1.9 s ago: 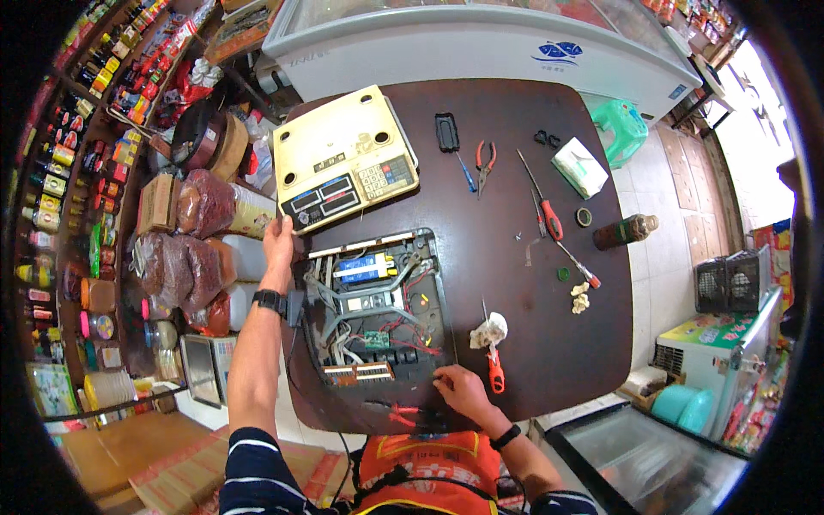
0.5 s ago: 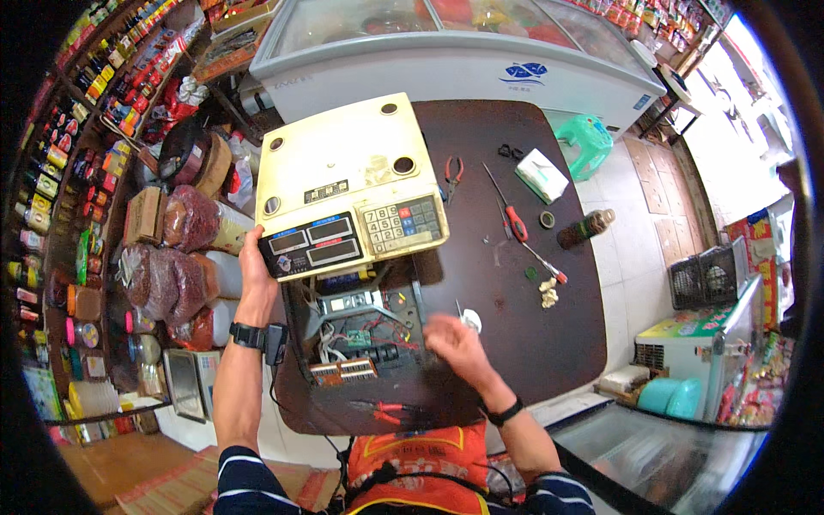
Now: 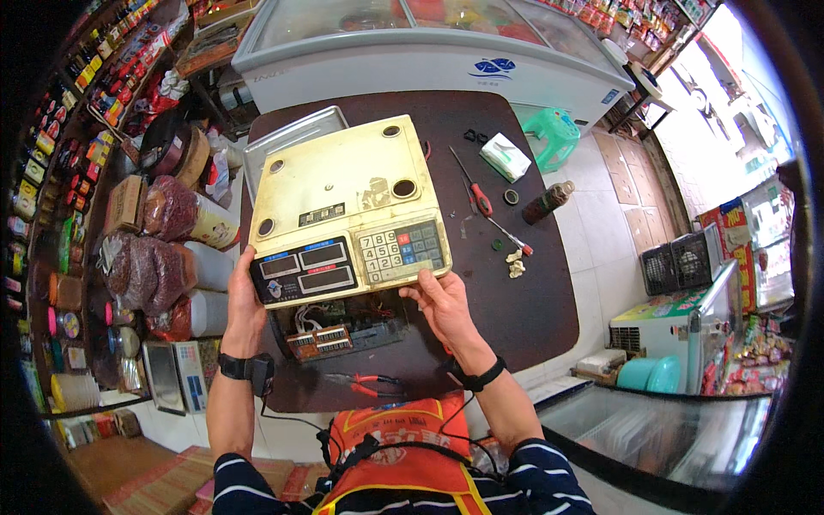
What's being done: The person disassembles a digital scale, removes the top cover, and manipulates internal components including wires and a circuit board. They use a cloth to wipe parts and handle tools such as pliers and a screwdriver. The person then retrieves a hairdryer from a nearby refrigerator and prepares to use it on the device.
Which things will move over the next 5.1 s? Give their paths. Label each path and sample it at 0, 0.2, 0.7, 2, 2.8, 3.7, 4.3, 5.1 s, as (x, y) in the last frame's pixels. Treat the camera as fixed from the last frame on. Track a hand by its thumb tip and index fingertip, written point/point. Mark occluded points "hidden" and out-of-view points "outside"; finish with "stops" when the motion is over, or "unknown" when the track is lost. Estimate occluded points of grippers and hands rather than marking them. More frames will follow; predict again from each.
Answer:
cream plastic scale top cover with keypad: (345, 210) (347, 212) (349, 215) (350, 218) (354, 214) (266, 213) (259, 231) (250, 235)
left hand: (247, 246)/(268, 240) (245, 247)/(265, 242) (247, 254)/(261, 257) (248, 267)/(263, 272) (259, 274)/(272, 278) (345, 296)/(377, 304) (341, 298)/(374, 303) (336, 296)/(359, 304)
right hand: (425, 270)/(409, 262) (426, 276)/(413, 267) (430, 268)/(423, 256) (409, 285)/(418, 259) (407, 277)/(416, 255) (289, 392)/(252, 371) (290, 392)/(257, 372) (310, 331)/(309, 307)

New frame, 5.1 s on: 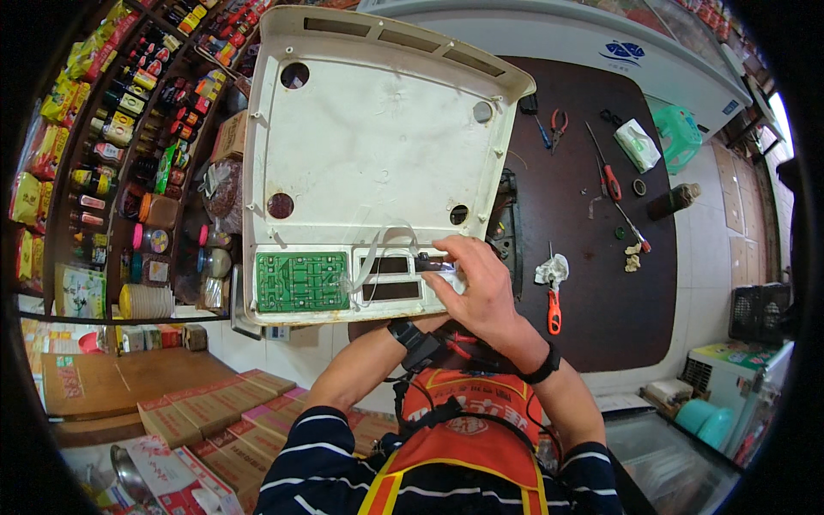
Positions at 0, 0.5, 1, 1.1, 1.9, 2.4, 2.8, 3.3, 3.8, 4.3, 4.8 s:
cream plastic scale top cover with keypad: (380, 170) (377, 168) (367, 171) (368, 170) (377, 168) (373, 176) (362, 169) (353, 194) (377, 327) (426, 333) (428, 346)
left hand: (459, 248)/(482, 260) (455, 249)/(478, 257) (451, 245)/(470, 251) (451, 245)/(471, 251) (452, 246)/(469, 257) (449, 258)/(459, 265) (435, 251)/(448, 254) (375, 214)/(391, 211) (359, 223)/(378, 219) (359, 255)/(368, 243) (355, 280)/(357, 265)
right hand: (430, 277)/(436, 251) (444, 260)/(445, 246) (475, 258)/(475, 246) (477, 256)/(476, 243) (481, 250)/(475, 237) (457, 275)/(454, 255) (455, 275)/(453, 253) (441, 298)/(434, 279) (452, 297)/(442, 270) (467, 286)/(465, 248) (464, 277)/(459, 242)

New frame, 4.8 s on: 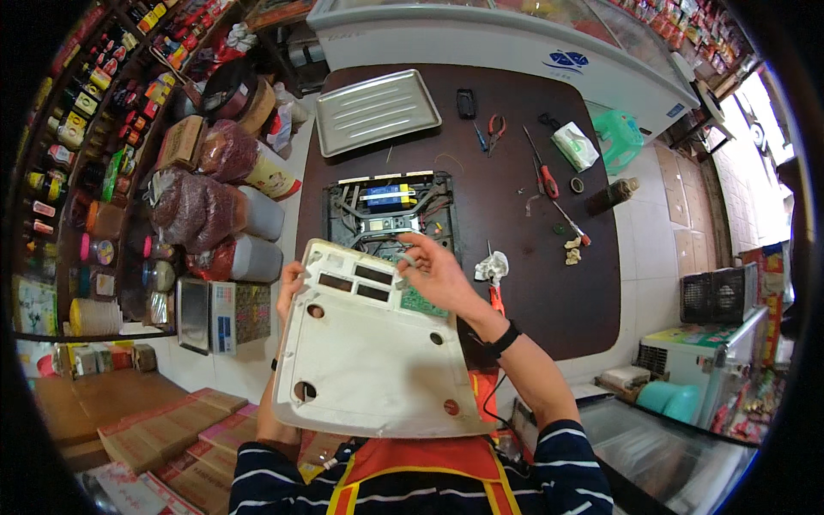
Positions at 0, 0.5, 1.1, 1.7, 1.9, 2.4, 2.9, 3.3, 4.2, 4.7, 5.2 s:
cream plastic scale top cover with keypad: (376, 345) (385, 361) (386, 367) (390, 367) (390, 368) (397, 369) (402, 372) (406, 367) (426, 359) stops
left hand: (300, 282)/(301, 268) (304, 322)/(298, 307) (323, 339)/(313, 322) (333, 339)/(318, 322) (333, 336)/(320, 319) (338, 334)/(323, 314) (336, 332)/(325, 318) (326, 322)/(327, 314) (377, 302)/(374, 286) (366, 313)/(366, 306) (356, 302)/(360, 295)
right hand: (406, 275)/(400, 242) (422, 268)/(422, 241) (414, 256)/(414, 231) (412, 266)/(408, 258) (418, 252)/(415, 244) (424, 259)/(416, 251) (406, 272)/(406, 260) (401, 273)/(397, 256) (380, 295)/(377, 282) (418, 293)/(414, 283) (429, 304)/(426, 302)

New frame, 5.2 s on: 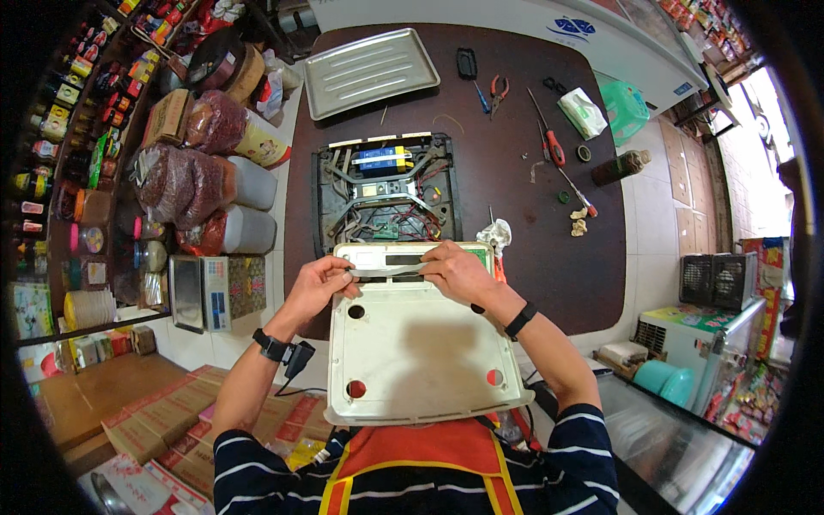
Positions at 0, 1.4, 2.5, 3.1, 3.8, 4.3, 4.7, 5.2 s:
left hand: (349, 275)/(353, 267) (359, 279)/(364, 264) (374, 251)/(379, 239) (382, 244)/(381, 239) (375, 232)/(372, 232) (373, 233)/(377, 222) (365, 232)/(365, 226) (379, 244)/(381, 235)
right hand: (427, 275)/(424, 273) (393, 299)/(393, 276) (401, 257)/(397, 262) (392, 275)/(398, 271) (407, 276)/(406, 272) (410, 273)/(411, 272) (413, 278)/(411, 266) (417, 279)/(415, 264)

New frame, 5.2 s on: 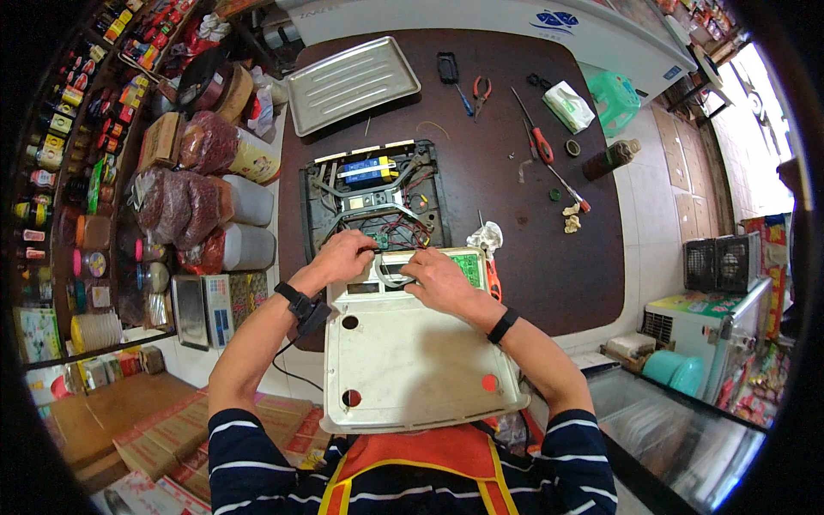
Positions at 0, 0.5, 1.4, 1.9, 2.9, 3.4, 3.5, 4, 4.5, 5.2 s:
cream plastic scale top cover with keypad: (415, 341) (415, 341) (415, 341) (415, 341) (415, 341) (415, 343) (416, 342) (415, 341) (417, 340) (393, 367)
left hand: (370, 255)/(372, 245) (376, 260)/(375, 252) (377, 277)/(378, 269) (376, 285)/(376, 278) (374, 297)/(376, 287) (357, 272)/(363, 267) (355, 266)/(361, 260) (357, 250)/(360, 247) stops
right hand: (410, 287)/(406, 272) (409, 295)/(403, 275) (395, 279)/(398, 265) (395, 283)/(393, 269) (381, 291)/(386, 291) (429, 264)/(429, 250) (454, 264)/(452, 250) (495, 286)/(483, 269) (479, 306)/(467, 289) (452, 330)/(445, 312)

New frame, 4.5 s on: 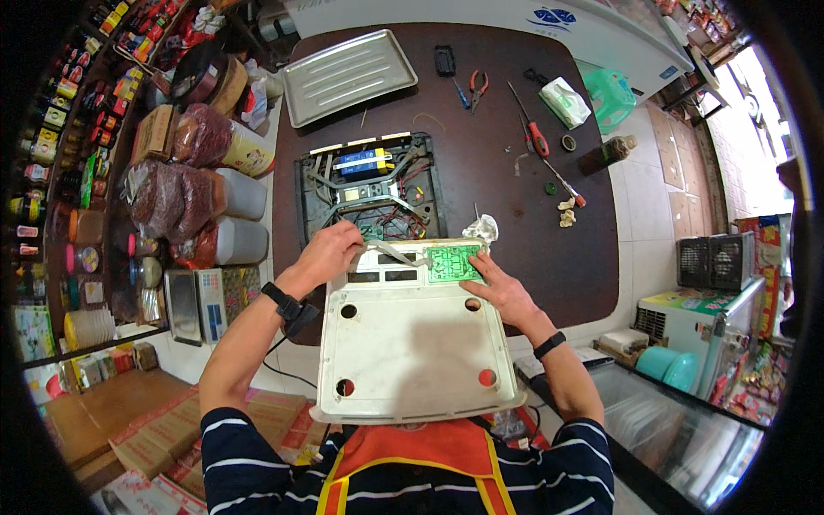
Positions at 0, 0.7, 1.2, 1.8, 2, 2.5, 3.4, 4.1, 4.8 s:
cream plastic scale top cover with keypad: (412, 333) (389, 361) (383, 358) (383, 351) (384, 350) (384, 348) (387, 332) (382, 348) (426, 302)
left hand: (355, 247)/(357, 243) (349, 248)/(352, 242) (350, 247)/(357, 241) (355, 249)/(360, 243) (353, 251)/(358, 245) (357, 249)/(360, 244) (341, 245)/(336, 244) (350, 252)/(348, 249) (305, 236)/(320, 240)
right hand: (475, 299)/(463, 282) (448, 322)/(442, 304) (450, 319)/(437, 307) (445, 320)/(430, 307) (445, 321)/(430, 308) (445, 323)/(431, 309) (447, 300)/(440, 286) (450, 322)/(437, 306) (501, 286)/(507, 273)

